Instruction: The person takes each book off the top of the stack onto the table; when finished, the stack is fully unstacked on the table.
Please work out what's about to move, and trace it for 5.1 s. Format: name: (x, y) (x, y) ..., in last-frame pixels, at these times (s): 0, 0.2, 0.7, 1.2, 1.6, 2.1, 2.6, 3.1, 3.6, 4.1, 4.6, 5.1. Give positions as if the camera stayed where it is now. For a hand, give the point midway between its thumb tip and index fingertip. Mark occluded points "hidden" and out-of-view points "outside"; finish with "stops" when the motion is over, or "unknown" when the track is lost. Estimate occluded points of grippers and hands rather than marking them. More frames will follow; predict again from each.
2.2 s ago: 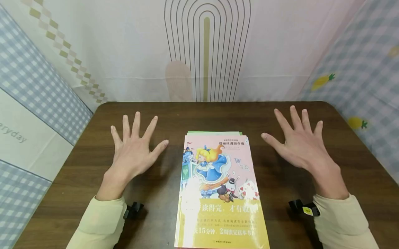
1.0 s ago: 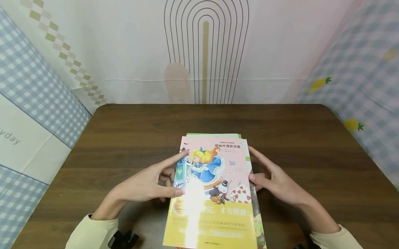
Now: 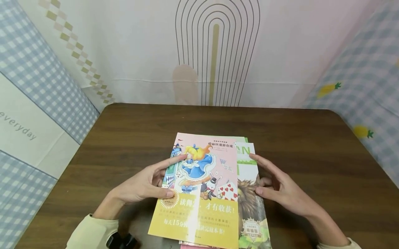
pink and yellow Alice book: (199, 183) (197, 178) (182, 166) (151, 152) (135, 155) (129, 151) (126, 144) (120, 134) (118, 129) stops
left hand: (182, 174) (179, 172) (165, 161) (135, 150) (123, 152) (119, 148) (112, 142) (106, 134) (103, 129) (103, 128) (144, 126) (195, 169)

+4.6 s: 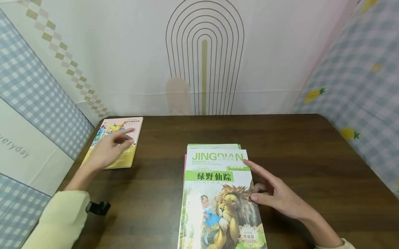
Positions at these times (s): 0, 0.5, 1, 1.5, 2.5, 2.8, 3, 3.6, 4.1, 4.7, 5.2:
green and white book with lion cover: (220, 198) (220, 198) (220, 199) (211, 202) (196, 198) (194, 195) (187, 187) (172, 173) (163, 154) (156, 144) (158, 146)
left hand: (139, 137) (190, 177) (198, 185) (187, 185) (175, 185) (173, 185) (168, 179) (156, 166) (148, 148) (140, 138) (145, 137)

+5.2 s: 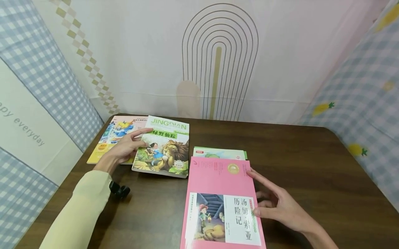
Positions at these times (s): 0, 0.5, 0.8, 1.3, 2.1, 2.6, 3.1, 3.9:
left hand: (152, 137) (156, 137) (155, 135) (154, 135) (154, 136) (151, 136) (171, 136) (200, 178)

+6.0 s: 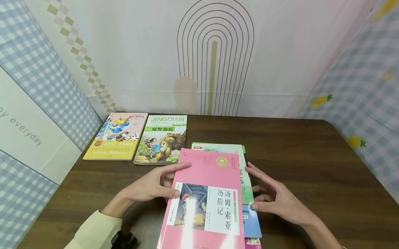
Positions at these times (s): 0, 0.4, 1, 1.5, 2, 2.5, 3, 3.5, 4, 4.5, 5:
pink Tom Sawyer book: (206, 198) (204, 195) (201, 193) (197, 190) (193, 182) (194, 163) (197, 141) (201, 127) (203, 123) stops
green and blue fables book with tree: (247, 190) (247, 190) (247, 190) (247, 190) (247, 190) (247, 190) (247, 190) (247, 190) (223, 188) (222, 190) (221, 191)
left hand: (186, 179) (186, 178) (182, 178) (178, 174) (175, 167) (176, 150) (179, 130) (184, 116) (186, 112) stops

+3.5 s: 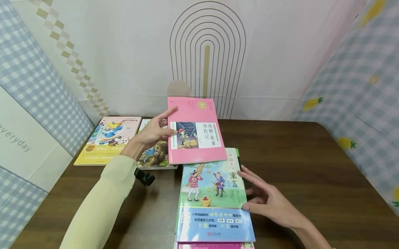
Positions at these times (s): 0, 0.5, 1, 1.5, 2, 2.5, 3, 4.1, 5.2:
pink Tom Sawyer book: (195, 130) (196, 126) (196, 124) (195, 123) (199, 127) (202, 136) (204, 139) stops
green and blue fables book with tree: (213, 190) (213, 193) (213, 196) stops
left hand: (178, 120) (179, 115) (181, 113) (180, 113) (185, 117) (190, 126) (191, 130) (186, 131) (183, 164)
right hand: (243, 187) (243, 189) (244, 191) stops

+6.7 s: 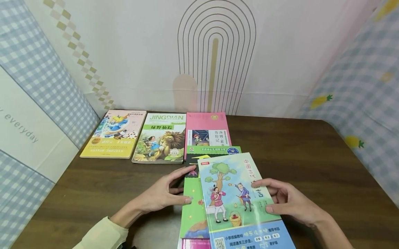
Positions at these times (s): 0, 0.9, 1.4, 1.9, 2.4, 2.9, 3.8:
green and blue fables book with tree: (238, 201) (247, 198) (246, 198) (270, 184) (291, 163) (284, 150) (270, 146)
right hand: (260, 196) (269, 193) (267, 192) (291, 178) (310, 156) (301, 144) (280, 141)

